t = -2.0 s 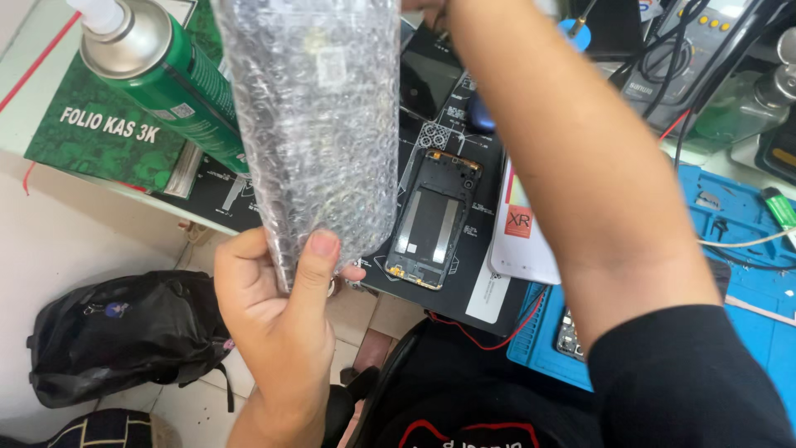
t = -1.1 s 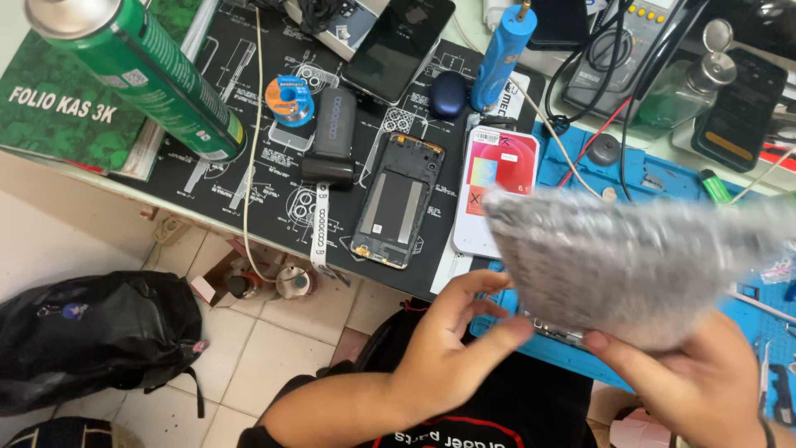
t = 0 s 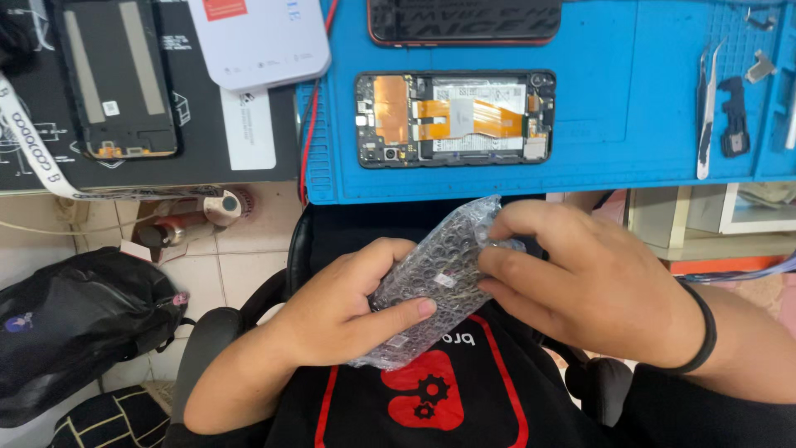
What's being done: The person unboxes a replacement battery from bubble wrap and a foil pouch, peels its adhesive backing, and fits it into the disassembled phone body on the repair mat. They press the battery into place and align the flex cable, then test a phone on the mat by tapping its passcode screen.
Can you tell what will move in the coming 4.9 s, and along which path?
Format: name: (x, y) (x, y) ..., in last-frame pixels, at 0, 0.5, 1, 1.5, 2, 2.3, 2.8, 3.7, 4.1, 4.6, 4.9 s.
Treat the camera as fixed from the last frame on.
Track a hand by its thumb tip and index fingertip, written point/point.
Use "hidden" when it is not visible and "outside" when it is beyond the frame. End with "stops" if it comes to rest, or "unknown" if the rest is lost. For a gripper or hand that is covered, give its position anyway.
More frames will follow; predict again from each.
clear bubble wrap: (433, 280) (437, 279) (425, 285) (454, 294) (473, 290) (461, 285) (456, 291) (460, 297) (479, 308) (451, 296) (465, 307)
black and gold foil pouch: (430, 284) (431, 283) (425, 287) (452, 296) (470, 292) (458, 289) (454, 295) (458, 302) (477, 310) (451, 301) (465, 312)
left hand: (426, 310)/(429, 263) (428, 316)/(419, 274) (425, 319)/(423, 270) (442, 324)/(448, 259) (479, 305)/(485, 247) (471, 296)/(476, 242) (465, 291)/(474, 245) (480, 297)/(485, 253) (489, 315)/(499, 275) (472, 286)/(484, 242) (479, 303)/(492, 262)
right hand: (490, 290)/(482, 260) (516, 296)/(481, 271) (503, 302)/(479, 278) (497, 315)/(495, 298) (528, 305)/(492, 277) (534, 316)/(498, 286) (561, 320)/(518, 279) (550, 325)/(506, 282) (565, 338)/(531, 316) (543, 313)/(490, 281) (527, 335)/(508, 304)

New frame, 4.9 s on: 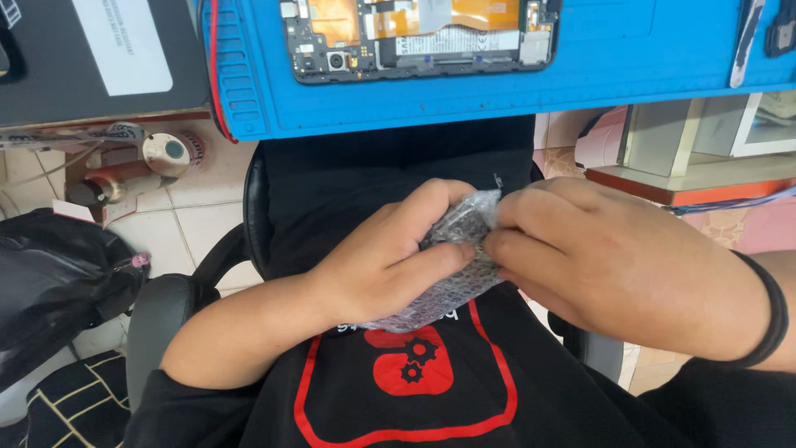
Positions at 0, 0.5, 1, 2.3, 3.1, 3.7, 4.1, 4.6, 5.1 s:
clear bubble wrap: (448, 259) (460, 268) (452, 249) (495, 190) (486, 231) (460, 237) (463, 235) (461, 236) (518, 276)
black and gold foil pouch: (448, 264) (460, 271) (452, 254) (491, 197) (483, 233) (459, 242) (462, 240) (460, 241) (514, 278)
strip of clear tape: hidden hidden hidden hidden hidden hidden hidden (522, 215) (553, 235)
left hand: (465, 253)/(479, 203) (477, 261)/(495, 212) (475, 253)/(493, 190) (486, 232)/(478, 152) (471, 240)/(486, 169) (481, 221)/(487, 176) (470, 198)/(477, 171) (476, 230)/(482, 193) (474, 308)/(500, 291)
right hand: (520, 286)/(498, 252) (535, 291)/(526, 271) (540, 271)/(506, 242) (503, 222)/(585, 202) (560, 233)/(600, 213) (490, 228)/(555, 188) (465, 244)/(550, 185) (529, 222)/(568, 175) (648, 212)/(661, 174)

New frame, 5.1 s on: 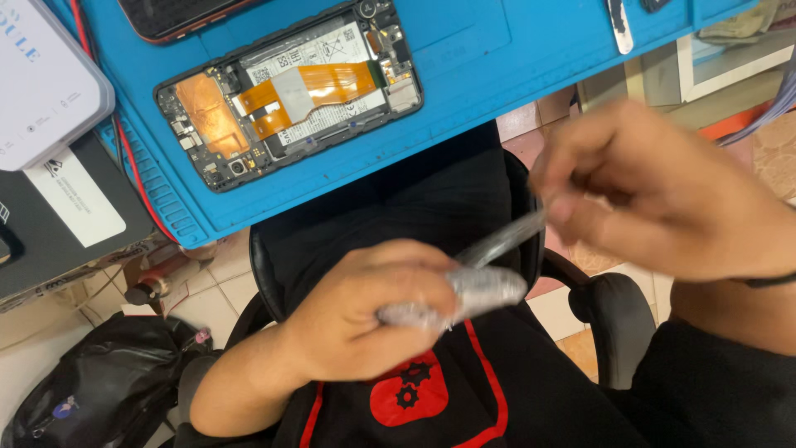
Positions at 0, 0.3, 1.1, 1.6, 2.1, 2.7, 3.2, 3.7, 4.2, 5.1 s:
clear bubble wrap: (466, 294) (480, 395) (405, 321) (448, 268) (478, 243) (503, 255) (515, 263) (484, 232) (475, 228) (467, 220)
black and gold foil pouch: (463, 296) (478, 395) (405, 324) (448, 271) (475, 250) (499, 260) (511, 268) (481, 236) (466, 239) (458, 237)
strip of clear tape: (504, 239) (551, 213) hidden hidden hidden hidden hidden hidden hidden hidden
left hand: (433, 335)/(449, 314) (427, 441)/(444, 428) outside/(477, 434) (446, 280)/(422, 208) (476, 241)/(479, 213) (500, 262)/(509, 205) (504, 285)/(496, 191) (478, 262)/(505, 220) (464, 244)/(495, 213) (455, 218)/(492, 207)
right hand: (587, 193)/(586, 153) (611, 192)/(611, 154) (529, 357)/(490, 338) (512, 351)/(468, 274) (514, 268)/(500, 208) (596, 207)/(587, 200) (580, 243)/(569, 228) (535, 229)/(551, 218) (497, 261)/(485, 242) (475, 304)/(473, 265)

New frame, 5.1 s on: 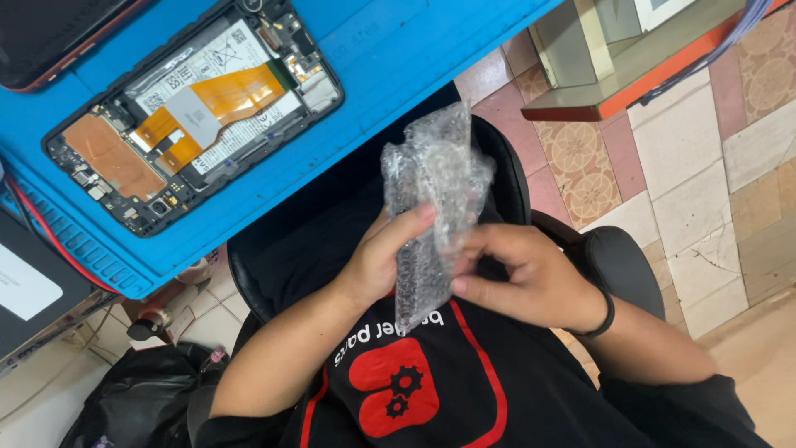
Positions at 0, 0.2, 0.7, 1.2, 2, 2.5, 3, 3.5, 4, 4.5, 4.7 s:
clear bubble wrap: (435, 205) (431, 204) (430, 203) (434, 203) (534, 182) (628, 140) (639, 121) (646, 138) (647, 116) (673, 101) (674, 121)
black and gold foil pouch: (429, 224) (426, 221) (427, 217) (432, 216) (534, 192) (625, 154) (636, 135) (650, 149) (645, 130) (672, 108) (673, 133)
left hand: (420, 207)/(460, 185) (411, 190)/(458, 177) (408, 192)/(451, 179) (423, 201)/(457, 178) (497, 270)/(463, 261) (487, 225)/(465, 220) (493, 209)/(479, 203) (478, 230)/(458, 223) (511, 206)/(495, 171) (486, 204)/(485, 187) (473, 217)/(482, 206)
right hand: (459, 289)/(449, 250) (464, 288)/(450, 245) (478, 274)/(490, 253) (476, 256)/(477, 246) (505, 208)/(534, 201) (606, 159)/(646, 171) (620, 149)/(660, 162) (666, 154)/(718, 165) (658, 136)/(721, 131) (607, 167)/(633, 90) (636, 191)/(664, 90)

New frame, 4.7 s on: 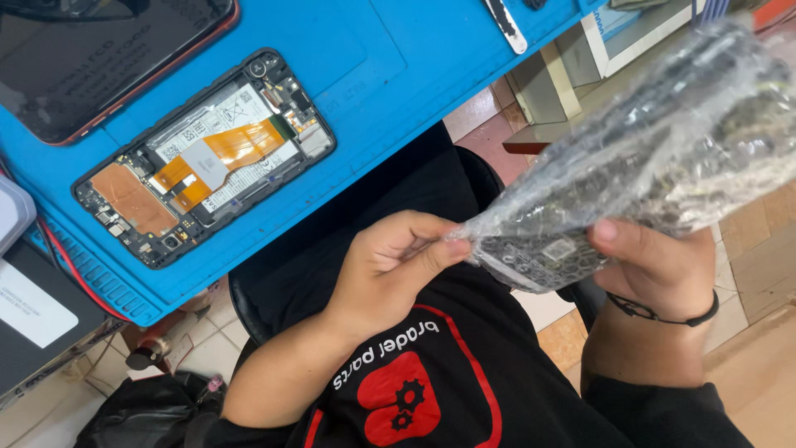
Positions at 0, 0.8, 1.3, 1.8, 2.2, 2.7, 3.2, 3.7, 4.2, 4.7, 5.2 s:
clear bubble wrap: (628, 162) (634, 204) (638, 185) (637, 197) (617, 183) (561, 184) (529, 157) (497, 100) (550, 51) (624, 64) (587, 178)
black and gold foil pouch: (628, 172) (635, 210) (640, 190) (639, 204) (613, 189) (545, 195) (520, 172) (477, 117) (395, 103) (444, 121) (563, 332)
left hand: (457, 248)/(465, 236) (467, 248)/(480, 238) (492, 265)/(469, 245) (480, 256)/(477, 245) (477, 262)/(475, 237) (481, 267)/(477, 255) (438, 236)/(455, 218) (418, 236)/(425, 212) (337, 203)/(358, 205) (349, 221)/(376, 224) (437, 338)/(461, 310)
right hand: (599, 224)/(619, 134) (618, 252)/(651, 160) (599, 242)/(645, 147) (643, 252)/(669, 167) (602, 242)/(599, 146) (648, 201)/(546, 132) (636, 138)/(532, 100) (435, 266)/(580, 112) (520, 171)/(544, 109) (558, 168)/(588, 76) (553, 185)/(532, 103)

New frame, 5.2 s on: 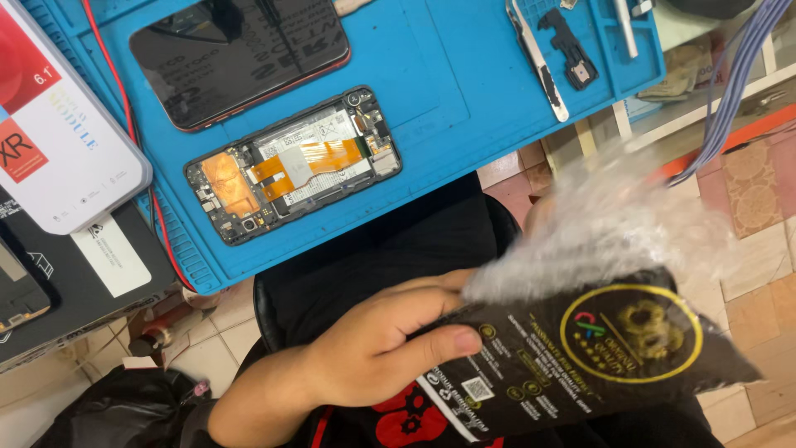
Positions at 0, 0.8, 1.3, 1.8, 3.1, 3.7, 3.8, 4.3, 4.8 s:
clear bubble wrap: (609, 230) (278, 8) outside hidden hidden hidden hidden hidden hidden
black and gold foil pouch: (578, 355) (384, 319) (247, 343) (192, 318) (197, 151) (71, 248) (72, 247) (189, 205) (209, 209)
black and gold foil pouch: hidden hidden hidden hidden (424, 65) (469, 76) (468, 81) (448, 109) (430, 138)
left hand: (466, 343)/(487, 326) (328, 361)/(344, 341) (212, 404)/(237, 376) (140, 373)/(158, 356) (222, 218)/(202, 171) (32, 361)/(152, 183) (39, 358)/(170, 177) (137, 268)/(261, 157) (156, 272)/(272, 174)
right hand: (580, 231)/(568, 163) (308, 107)/(273, 10) outside outside (455, 81)/(434, 48) (611, 18)/(412, 42) (601, 30)/(417, 44) (555, 81)/(398, 84) (538, 105)/(370, 124)

